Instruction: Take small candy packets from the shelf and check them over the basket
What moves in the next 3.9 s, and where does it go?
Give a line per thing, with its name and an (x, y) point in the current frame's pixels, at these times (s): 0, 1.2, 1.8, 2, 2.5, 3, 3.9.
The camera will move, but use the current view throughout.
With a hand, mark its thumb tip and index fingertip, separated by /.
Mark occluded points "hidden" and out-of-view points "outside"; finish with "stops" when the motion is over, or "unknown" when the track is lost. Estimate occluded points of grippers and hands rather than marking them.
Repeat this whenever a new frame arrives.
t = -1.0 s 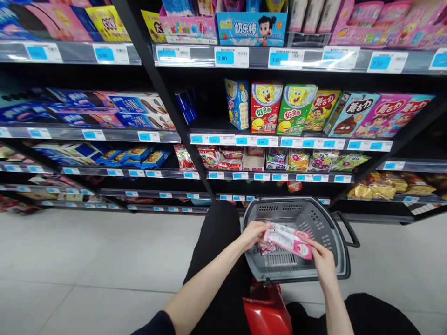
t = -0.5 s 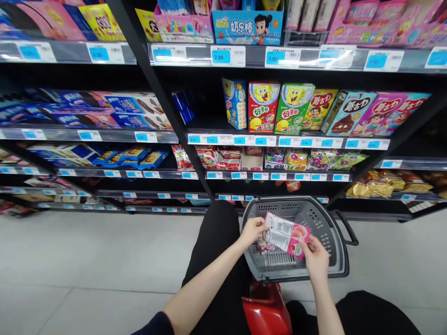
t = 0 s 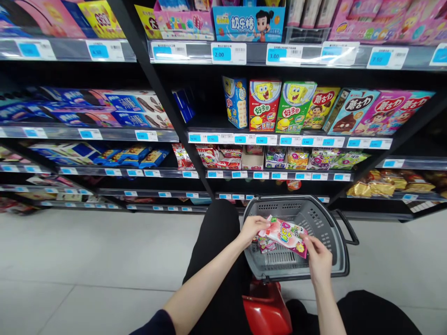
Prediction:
pink and white candy packet: (285, 234) (286, 242) (287, 239) (288, 240) (284, 251) (266, 237) (266, 237)
left hand: (270, 224)/(269, 224) (271, 233)/(272, 226) (269, 225)/(273, 226) (269, 225)/(272, 225) (261, 246)/(259, 238) (262, 228)/(261, 222) (255, 140)/(254, 135)
right hand: (306, 239)/(304, 234) (302, 239)/(300, 231) (297, 241)/(297, 235) (299, 240)/(298, 234) (286, 248)/(285, 245) (273, 266)/(270, 263) (282, 261)/(280, 258)

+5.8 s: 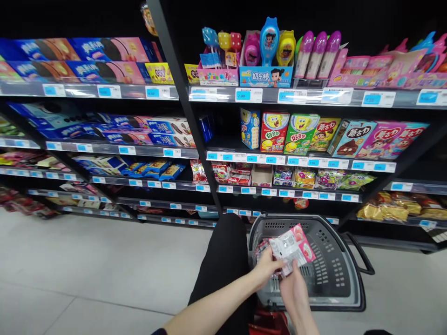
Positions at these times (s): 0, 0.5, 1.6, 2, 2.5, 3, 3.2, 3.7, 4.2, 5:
pink and white candy packet: (291, 249) (293, 256) (290, 260) (291, 259) (295, 287) (285, 243) (292, 248) (289, 252) (291, 255) (292, 258)
left hand: (287, 260)/(287, 243) (286, 256)/(283, 237) (283, 253)/(277, 251) (278, 240)/(278, 242) (291, 277)/(294, 277) (284, 251)/(286, 241) (272, 232)/(276, 225) (282, 252)/(283, 237) (282, 246)/(281, 246) (276, 251)/(280, 249)
right hand: (292, 257)/(286, 247) (303, 258)/(301, 249) (298, 261)/(298, 268) (299, 259)/(299, 261) (323, 257)/(312, 255) (294, 255)/(296, 247) (305, 256)/(304, 246) (305, 266)/(306, 249) (308, 260)/(306, 259) (308, 260)/(308, 259)

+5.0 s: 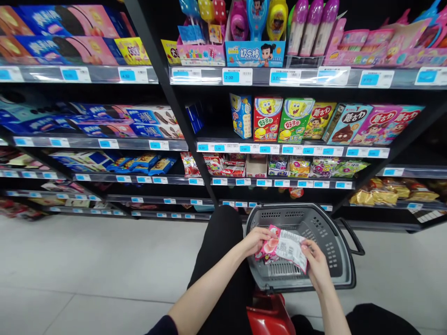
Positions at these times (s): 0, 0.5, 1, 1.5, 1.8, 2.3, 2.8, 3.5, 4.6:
pink and white candy packet: (286, 247) (289, 237) (288, 242) (289, 241) (289, 241) (291, 243) (285, 243) (284, 246) (289, 246)
left hand: (271, 241)/(275, 238) (276, 233)/(276, 237) (274, 233)/(268, 239) (275, 232)/(268, 238) (274, 232)/(269, 238) (270, 223)/(274, 233) (272, 231)/(269, 223) (275, 256)/(282, 242) (279, 238)/(279, 237)
right hand: (302, 248)/(303, 246) (304, 246)/(302, 248) (303, 246)/(306, 257) (303, 246)/(306, 257) (303, 246)/(306, 257) (314, 245)/(307, 246) (302, 248)/(303, 242) (312, 244)/(312, 248) (303, 248)/(302, 250)

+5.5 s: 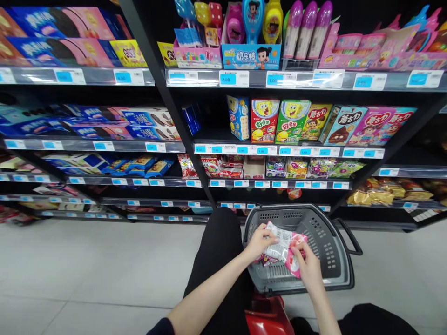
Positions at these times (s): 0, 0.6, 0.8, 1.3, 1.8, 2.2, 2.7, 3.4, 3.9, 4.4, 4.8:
left hand: (279, 242)/(277, 241) (275, 241)/(272, 236) (273, 240)/(274, 236) (274, 238)/(277, 232) (272, 230)/(266, 241) (271, 230)/(267, 240) (270, 235)/(270, 230) (267, 229)/(268, 233) (272, 240)/(271, 228) (270, 229)/(270, 229) (270, 228)/(270, 229)
right hand: (293, 248)/(294, 254) (297, 248)/(299, 249) (302, 249)/(300, 250) (307, 257)/(300, 243) unknown

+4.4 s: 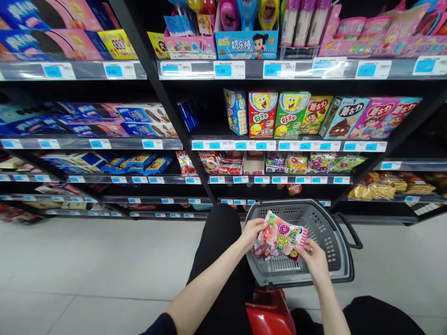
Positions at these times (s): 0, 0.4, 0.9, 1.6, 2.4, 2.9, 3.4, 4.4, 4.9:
pink and white candy packet: (284, 237) (285, 238) (286, 237) (284, 241) (288, 245) (285, 259) (263, 250) hidden hidden
left hand: (269, 225)/(270, 225) (269, 224)/(270, 225) (267, 234)/(271, 228) (273, 234)/(269, 225) (276, 237)/(272, 235) (267, 225)/(266, 223) (265, 224)/(264, 223) (263, 144)/(262, 139) (240, 165)/(245, 166)
right hand: (295, 246)/(298, 243) (296, 248)/(297, 244) (306, 245)/(303, 244) (296, 242)/(300, 234) (300, 242)/(300, 239) (291, 251)/(289, 251) (280, 273)/(276, 269) (284, 268)/(282, 263) (280, 258)/(275, 254)

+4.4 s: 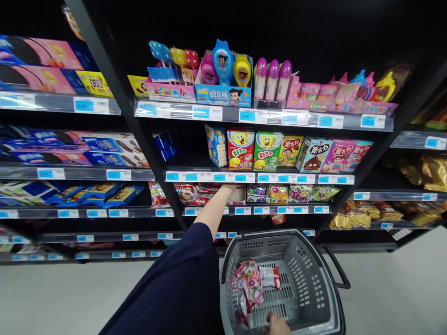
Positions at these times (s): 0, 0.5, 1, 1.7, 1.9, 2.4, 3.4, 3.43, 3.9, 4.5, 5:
pink and white candy packet: hidden (225, 205) outside (267, 297) (266, 297) (263, 300) outside outside (259, 287) (267, 311) (268, 301)
left hand: (245, 176)/(244, 171) (218, 201)/(224, 201) (254, 295)/(265, 310) (256, 308)/(246, 264) (255, 304)/(255, 275) (253, 301)/(250, 289) outside outside (260, 301)/(262, 282) (258, 319)/(265, 283) (259, 300)/(260, 291)
right hand: (268, 331)/(266, 322) (262, 317)/(257, 310) (256, 303)/(253, 293) (283, 291)/(288, 280) (277, 297)/(276, 288) (272, 303)/(272, 303) (271, 309)/(272, 302) (272, 308)/(272, 301) (265, 304)/(268, 290) (289, 300)/(291, 275) (287, 308)/(286, 296)

